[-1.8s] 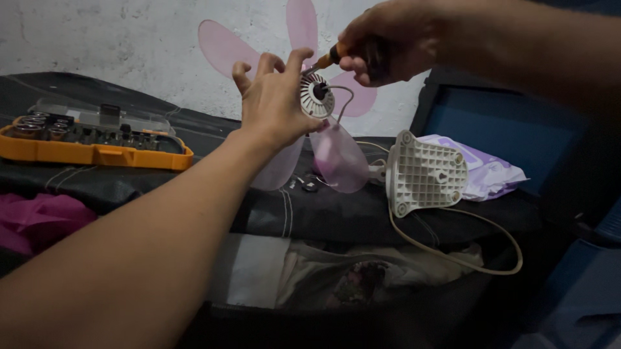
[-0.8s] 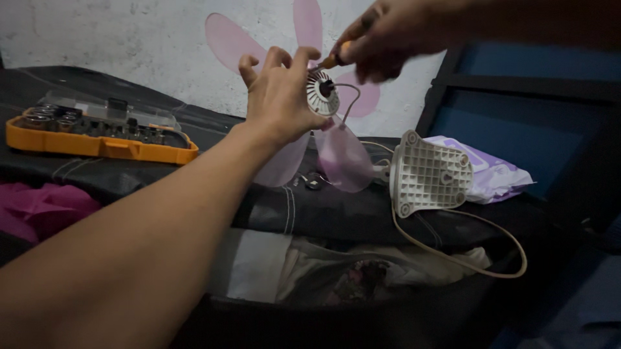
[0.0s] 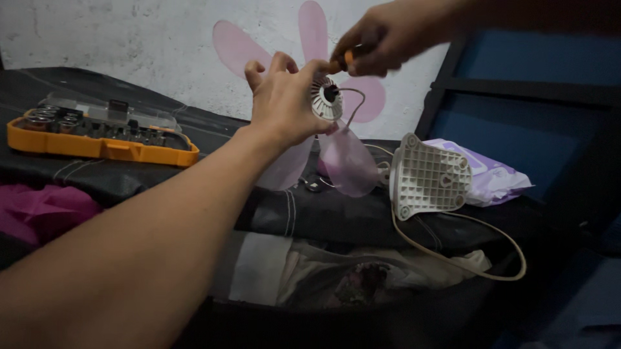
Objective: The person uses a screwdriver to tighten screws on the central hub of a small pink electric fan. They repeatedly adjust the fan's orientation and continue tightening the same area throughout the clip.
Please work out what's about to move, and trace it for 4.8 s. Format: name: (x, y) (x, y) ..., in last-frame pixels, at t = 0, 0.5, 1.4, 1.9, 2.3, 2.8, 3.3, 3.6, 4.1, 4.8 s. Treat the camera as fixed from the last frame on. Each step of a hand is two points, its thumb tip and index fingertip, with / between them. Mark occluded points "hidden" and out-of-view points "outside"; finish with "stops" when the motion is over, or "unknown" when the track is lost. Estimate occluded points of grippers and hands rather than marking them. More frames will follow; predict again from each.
right hand: (360, 70)/(331, 62) (353, 61)/(336, 55) (351, 62)/(340, 58) (351, 46)/(355, 70) (348, 81)/(352, 75) (346, 56)/(348, 77) (344, 49)/(353, 71) (353, 72)/(343, 64) (355, 71)/(342, 63) (344, 69)/(342, 66)

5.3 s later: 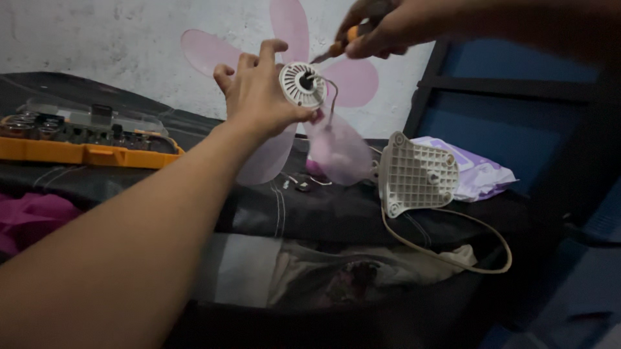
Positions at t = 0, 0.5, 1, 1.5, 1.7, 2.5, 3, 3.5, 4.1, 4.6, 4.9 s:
small fan head with pink blades and white motor hub: (301, 85) (305, 86) (321, 87) (307, 90) (293, 85) (304, 95) (305, 96) (305, 96) (301, 94) (298, 95) (302, 93)
orange and black screwdriver: (351, 36) (366, 30) (358, 69) (349, 66) (331, 57) (347, 70) (340, 66) (342, 62) (340, 58) stops
left hand: (314, 120)/(284, 47) (316, 123)/(294, 49) (320, 126)/(314, 56) (289, 88)/(278, 92) (295, 106)/(298, 115) (306, 99)/(306, 116) (307, 98)/(305, 112) (310, 103)/(305, 113) (310, 104)/(302, 121) (308, 108)/(307, 120) (307, 98)/(308, 114)
right hand: (349, 57)/(342, 42) (357, 34)/(348, 35) (343, 34)/(346, 30) (320, 41)/(318, 34) (305, 42)/(303, 31) (347, 58)/(340, 67) (335, 49)/(341, 64) (335, 55)/(332, 60) (340, 80)/(326, 59) (334, 74)/(308, 67) (333, 49)/(324, 58)

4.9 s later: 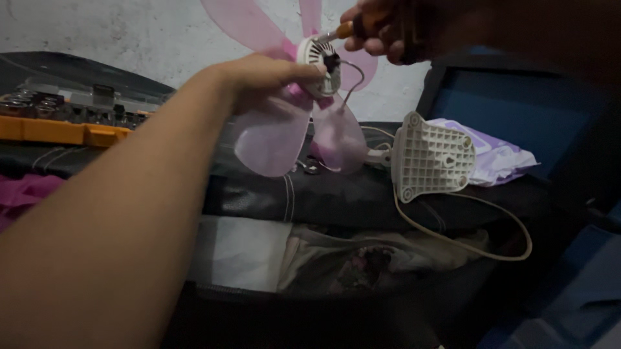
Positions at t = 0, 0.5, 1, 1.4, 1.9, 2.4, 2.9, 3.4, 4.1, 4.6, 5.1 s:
small fan head with pink blades and white motor hub: (316, 68) (330, 67) (328, 67) (329, 68) (328, 77) (329, 80) (331, 81) (331, 87) (334, 80) stops
orange and black screwdriver: (361, 25) (383, 40) (402, 53) (408, 53) (387, 80) (382, 76) (378, 76) (373, 81) (382, 32) (375, 31) (376, 28)
left hand: (322, 74)/(322, 92) (328, 68)/(336, 84) (323, 65)/(338, 81) (324, 66)/(336, 83) (319, 68)/(324, 90) (327, 71)/(335, 90) (329, 71)/(332, 91) (330, 82)/(337, 96) (334, 76)/(342, 93) (336, 74)/(344, 91) (341, 79)/(342, 98)
right hand: (353, 16)/(341, 27) (409, 26)/(392, 49) (429, 43)/(414, 56) (420, 38)/(394, 55) (384, 72)/(374, 78) (374, 68)/(369, 77) (371, 65)/(371, 80) (368, 101)/(351, 98) (379, 49)/(361, 52) (378, 49)/(361, 53) (374, 52)/(362, 52)

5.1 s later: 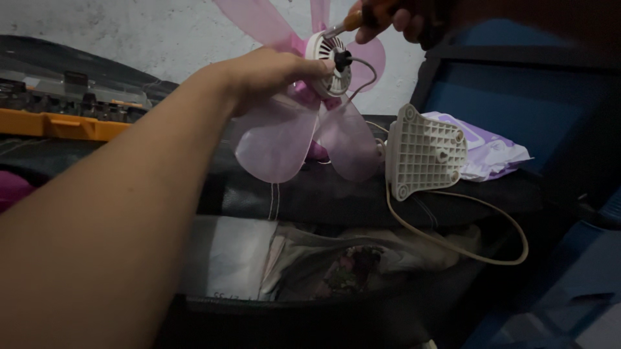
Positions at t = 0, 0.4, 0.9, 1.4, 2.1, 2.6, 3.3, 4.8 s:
orange and black screwdriver: (370, 15) (370, 25) (376, 30) (371, 23) (377, 29) (385, 13) (385, 32) (383, 9)
left hand: (332, 69)/(333, 89) (332, 75)/(330, 94) (327, 79)/(327, 105) (328, 76)/(328, 100) (330, 78)/(328, 98) (332, 35)/(316, 42) (332, 32)/(320, 33) (311, 27)/(335, 56)
right hand: (368, 40)/(355, 41) (373, 49)/(362, 47) (375, 53)/(357, 40) (374, 16)/(356, 23) (372, 56)/(333, 38) (362, 8)/(355, 53) (388, 59)/(364, 42) (356, 27)/(360, 37)

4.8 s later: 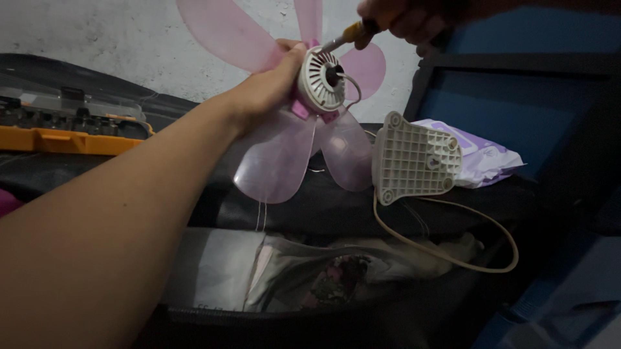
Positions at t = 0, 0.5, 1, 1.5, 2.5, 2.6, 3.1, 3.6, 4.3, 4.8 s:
orange and black screwdriver: (370, 26) (362, 32) (356, 33) (357, 41) (367, 42) (365, 39) (369, 43) (368, 48) (373, 55) (372, 49)
left hand: (301, 45)/(325, 71) (293, 45)/(317, 66) (295, 44)/(319, 71) (298, 50)/(309, 58) (299, 45)/(304, 55) (301, 41)/(306, 54) (300, 45)/(309, 56) (302, 46)/(308, 53) (308, 49)/(310, 54) (303, 44)/(316, 61)
right hand: (344, 44)/(350, 53) (342, 50)/(347, 63) (348, 54)/(352, 66) (343, 51)/(349, 64) (371, 69)/(352, 53) (377, 58)/(364, 55) (372, 39)/(366, 56) (359, 49)/(361, 62) (376, 74)/(349, 55) (372, 28)/(360, 59)

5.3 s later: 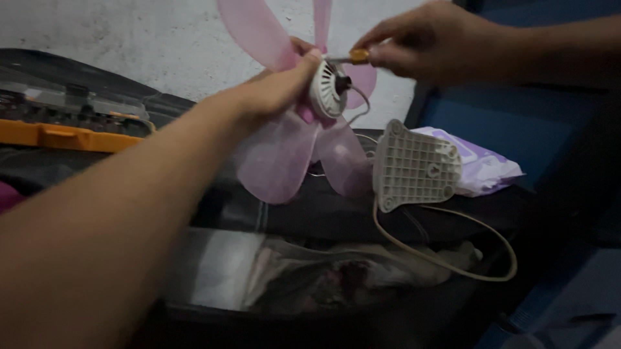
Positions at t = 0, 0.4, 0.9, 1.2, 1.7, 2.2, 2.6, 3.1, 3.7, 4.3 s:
small fan head with pink blades and white motor hub: (326, 89) (328, 88) (327, 86) (327, 86) (323, 83) (330, 91) (329, 86) (331, 83) (331, 82) (331, 74)
orange and black screwdriver: (382, 55) (386, 51) (383, 52) (386, 48) (382, 44) (382, 63) (385, 48) (385, 43) (382, 30) (414, 49)
left hand: (314, 48)/(319, 57) (317, 47)/(320, 56) (315, 44)/(321, 55) (317, 44)/(322, 53) (309, 42)/(319, 53) (318, 50)/(323, 61) (316, 43)/(324, 54) (317, 44)/(326, 55) (316, 42)/(323, 52) (322, 42)/(336, 61)
right hand: (375, 75)/(386, 59) (371, 65)/(379, 65) (376, 71)/(379, 62) (380, 47)/(375, 61) (382, 42)/(371, 55) (377, 76)/(365, 58) (394, 31)/(387, 57) (391, 25)/(386, 54) (364, 53)/(346, 44) (444, 36)/(431, 53)

